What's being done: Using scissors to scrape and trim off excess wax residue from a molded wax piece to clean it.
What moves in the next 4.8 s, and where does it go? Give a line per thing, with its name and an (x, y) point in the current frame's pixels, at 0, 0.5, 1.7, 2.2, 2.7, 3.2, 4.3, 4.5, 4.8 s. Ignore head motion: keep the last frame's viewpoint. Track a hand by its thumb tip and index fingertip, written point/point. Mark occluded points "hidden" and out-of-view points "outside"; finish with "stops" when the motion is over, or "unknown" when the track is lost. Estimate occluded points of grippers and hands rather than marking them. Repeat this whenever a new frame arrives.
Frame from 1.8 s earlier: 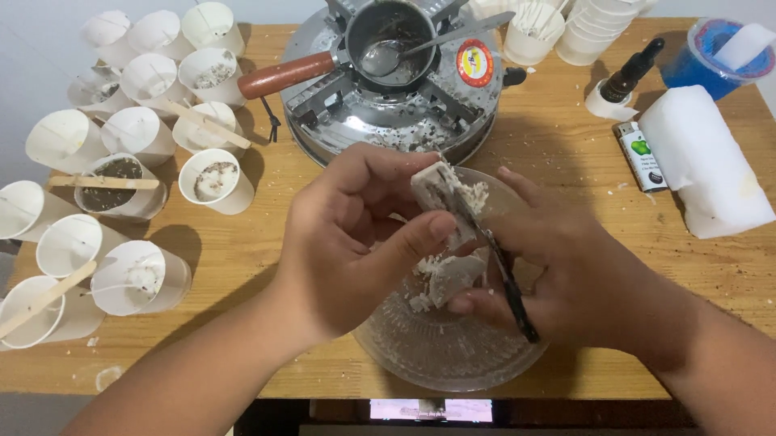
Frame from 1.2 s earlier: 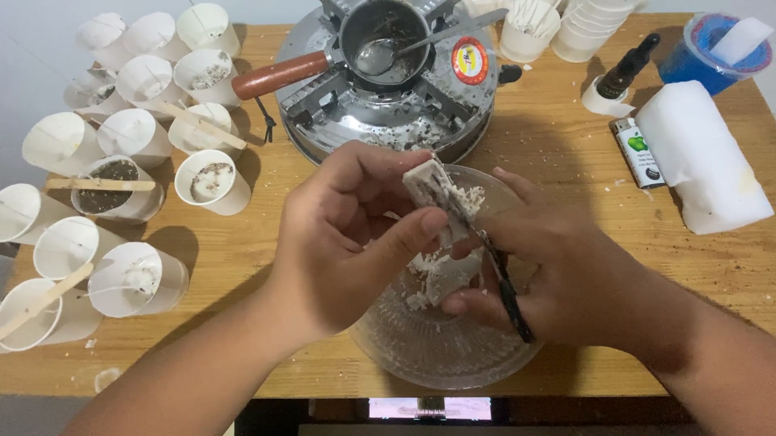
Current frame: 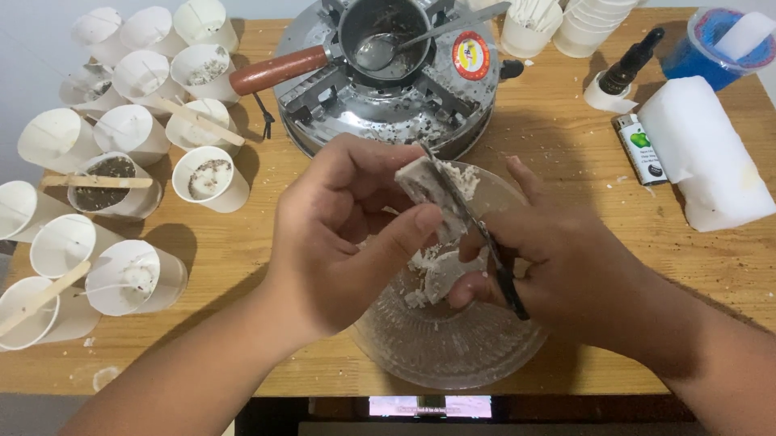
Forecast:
speckled white wax piece: (430, 196) (413, 177) (423, 194) (419, 187) (411, 170) (416, 174) (438, 199) (434, 196) (434, 193)
black-handled scissors: (480, 229) (483, 238) (482, 234) (482, 230) (487, 227) (489, 233) (493, 238) (494, 231) (493, 226)
left hand: (434, 217)/(418, 171) (413, 199)/(411, 158) (429, 212)/(421, 157) (424, 206)/(417, 151) (408, 199)/(395, 130) (410, 205)/(409, 135) (431, 224)/(435, 155) (430, 222)/(433, 147) (426, 216)/(427, 133)
right hand: (452, 297)/(477, 264) (444, 301)/(469, 252) (448, 291)/(468, 252) (449, 288)/(468, 251) (449, 283)/(463, 248) (453, 280)/(471, 241) (453, 292)/(454, 222) (454, 279)/(492, 258) (455, 274)/(485, 245)

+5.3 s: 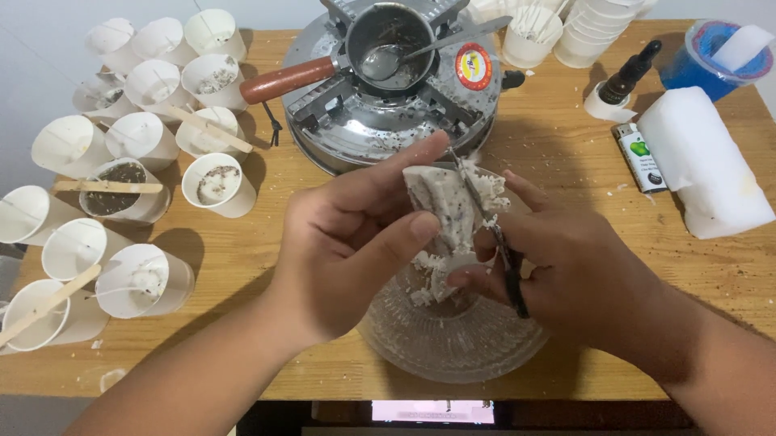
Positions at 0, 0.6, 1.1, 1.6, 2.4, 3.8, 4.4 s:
left hand: (432, 222)/(439, 140) (425, 222)/(433, 143) (432, 225)/(444, 146) (430, 221)/(447, 148) (429, 217)/(450, 160) (429, 212)/(440, 150) (429, 212)/(421, 156)
right hand: (458, 281)/(494, 253) (458, 285)/(486, 246) (458, 284)/(491, 256) (466, 291)/(486, 252) (457, 309)/(484, 264) (464, 295)/(484, 250) (457, 307)/(479, 253)

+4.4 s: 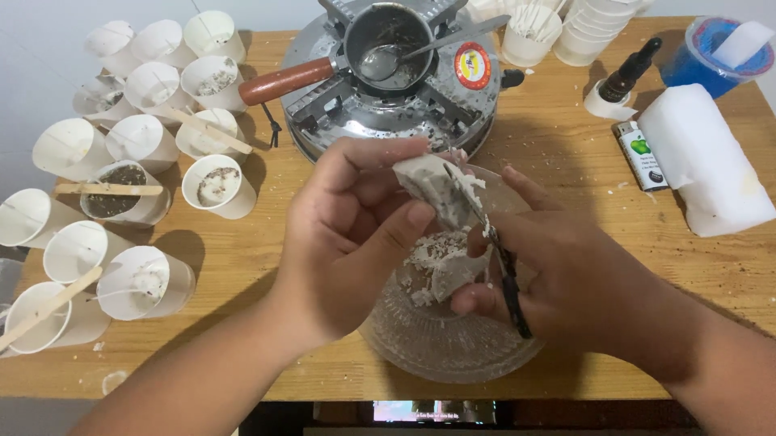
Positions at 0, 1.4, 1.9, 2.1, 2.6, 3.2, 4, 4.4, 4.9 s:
speckled white wax piece: (438, 190) (440, 194) (444, 203) (441, 200) (447, 208) (438, 202) (415, 181) (408, 169) (413, 179)
left hand: (428, 212)/(420, 157) (426, 215)/(425, 155) (429, 214)/(439, 147) (428, 215)/(436, 142) (429, 218)/(440, 153) (414, 201)/(444, 152) (428, 217)/(421, 135) (412, 203)/(404, 116) (417, 210)/(415, 152)
right hand: (457, 308)/(479, 253) (461, 289)/(483, 250) (455, 296)/(481, 250) (463, 288)/(485, 244) (461, 285)/(493, 251) (456, 278)/(488, 242) (455, 287)/(474, 233) (456, 287)/(488, 254) (455, 285)/(483, 247)

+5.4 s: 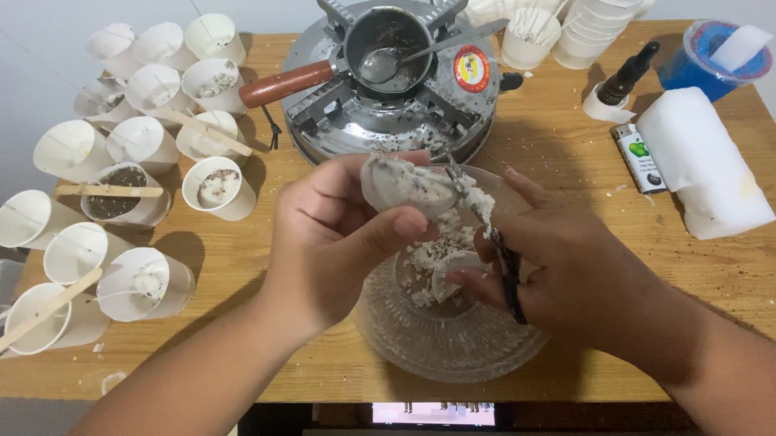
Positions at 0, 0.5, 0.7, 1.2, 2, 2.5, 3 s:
speckled white wax piece: (409, 185) (418, 191) (424, 196) (434, 201) (441, 199) stops
black-handled scissors: (493, 236) (496, 241) (496, 247) (493, 249) (494, 255) (490, 253) (492, 248)
left hand: (422, 219)/(419, 170) (423, 227)/(427, 187) (433, 232)/(443, 198) (442, 231)/(450, 227) (441, 228)/(462, 181) (440, 231)/(459, 200) (441, 226)/(465, 220)
right hand: (455, 280)/(487, 253) (457, 289)/(487, 262) (457, 289)/(489, 269) (455, 300)/(485, 273) (455, 302)/(492, 277) (456, 310)/(461, 257) (454, 309)/(456, 241)

